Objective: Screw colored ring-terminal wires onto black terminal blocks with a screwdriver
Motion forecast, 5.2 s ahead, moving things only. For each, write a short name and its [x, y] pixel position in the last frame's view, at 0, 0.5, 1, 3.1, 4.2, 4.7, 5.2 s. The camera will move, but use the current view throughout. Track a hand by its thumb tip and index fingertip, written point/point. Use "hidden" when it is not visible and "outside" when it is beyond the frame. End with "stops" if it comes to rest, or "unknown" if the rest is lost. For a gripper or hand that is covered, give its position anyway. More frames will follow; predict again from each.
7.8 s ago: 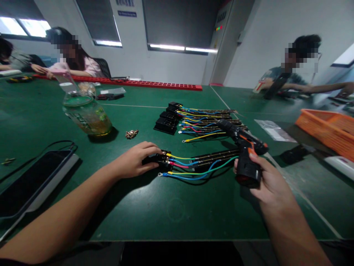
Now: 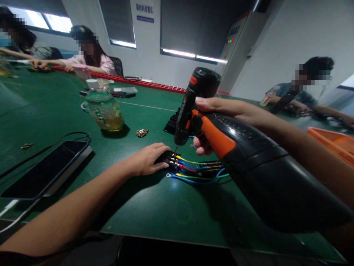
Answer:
black and orange cordless screwdriver: hidden hidden [226, 141] [251, 152] [246, 151] [249, 153] [250, 158]

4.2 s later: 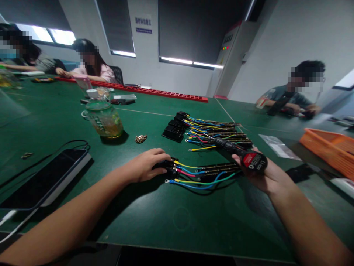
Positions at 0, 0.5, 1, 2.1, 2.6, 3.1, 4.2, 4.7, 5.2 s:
right hand: [250, 150]/[238, 150] [252, 146]/[244, 153] [254, 164]/[246, 156] [249, 170]/[257, 160] [241, 152]/[244, 142] [195, 176]/[188, 176] [167, 217]/[170, 213] [173, 203]/[175, 197] [181, 192]/[177, 191]

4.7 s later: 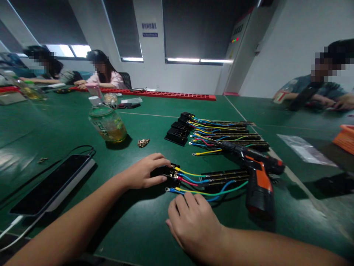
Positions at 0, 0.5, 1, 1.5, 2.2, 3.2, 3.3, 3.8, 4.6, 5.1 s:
green wire with yellow ring terminal: [215, 194] [214, 195] [220, 195] [224, 194] [226, 194] [226, 189] [226, 189] [223, 189] stops
left hand: [166, 178]/[172, 169] [167, 178]/[172, 168] [166, 178]/[172, 169] [167, 179]/[172, 169] [166, 180]/[173, 169] [168, 180]/[172, 169] [169, 179]/[171, 169] [169, 178]/[171, 169] [169, 179]/[171, 169] [159, 155]/[164, 152]
right hand: [172, 215]/[174, 209] [182, 203]/[177, 202] [189, 195]/[184, 197] [187, 191]/[185, 198] [186, 190]/[184, 191] [185, 178]/[186, 180] [184, 178]/[186, 181] [183, 182]/[179, 179] stops

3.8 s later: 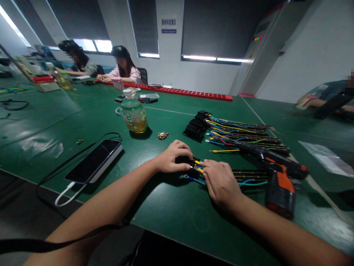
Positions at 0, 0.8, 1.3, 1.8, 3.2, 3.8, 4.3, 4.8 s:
left hand: [193, 169]/[192, 161] [192, 169]/[192, 161] [183, 147]/[186, 146] [165, 141]/[162, 137] [163, 138]/[160, 139] [165, 138]/[163, 138] [168, 140]/[167, 139] [170, 145]/[169, 143]

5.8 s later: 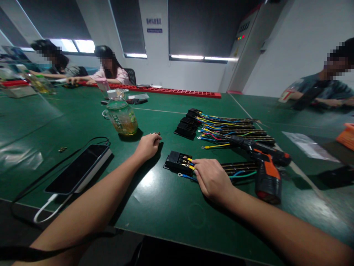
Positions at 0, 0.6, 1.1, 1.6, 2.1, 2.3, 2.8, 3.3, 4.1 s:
small brass screw: hidden hidden [161, 143] [163, 142] [165, 142] [165, 142] [170, 145] [172, 145] [174, 146]
left hand: [158, 141]/[162, 140] [159, 144]/[163, 142] [158, 143]/[163, 142] [161, 143]/[165, 143] [164, 143]/[165, 142] [166, 142]/[167, 141] [170, 144]/[171, 144] [173, 145]/[173, 145] [173, 148]/[176, 145]
right hand: [196, 171]/[193, 169] [196, 171]/[193, 169] [196, 171]/[193, 169] [196, 171]/[193, 169] [196, 170]/[193, 167] [196, 169]/[192, 166] [197, 166]/[193, 166] stops

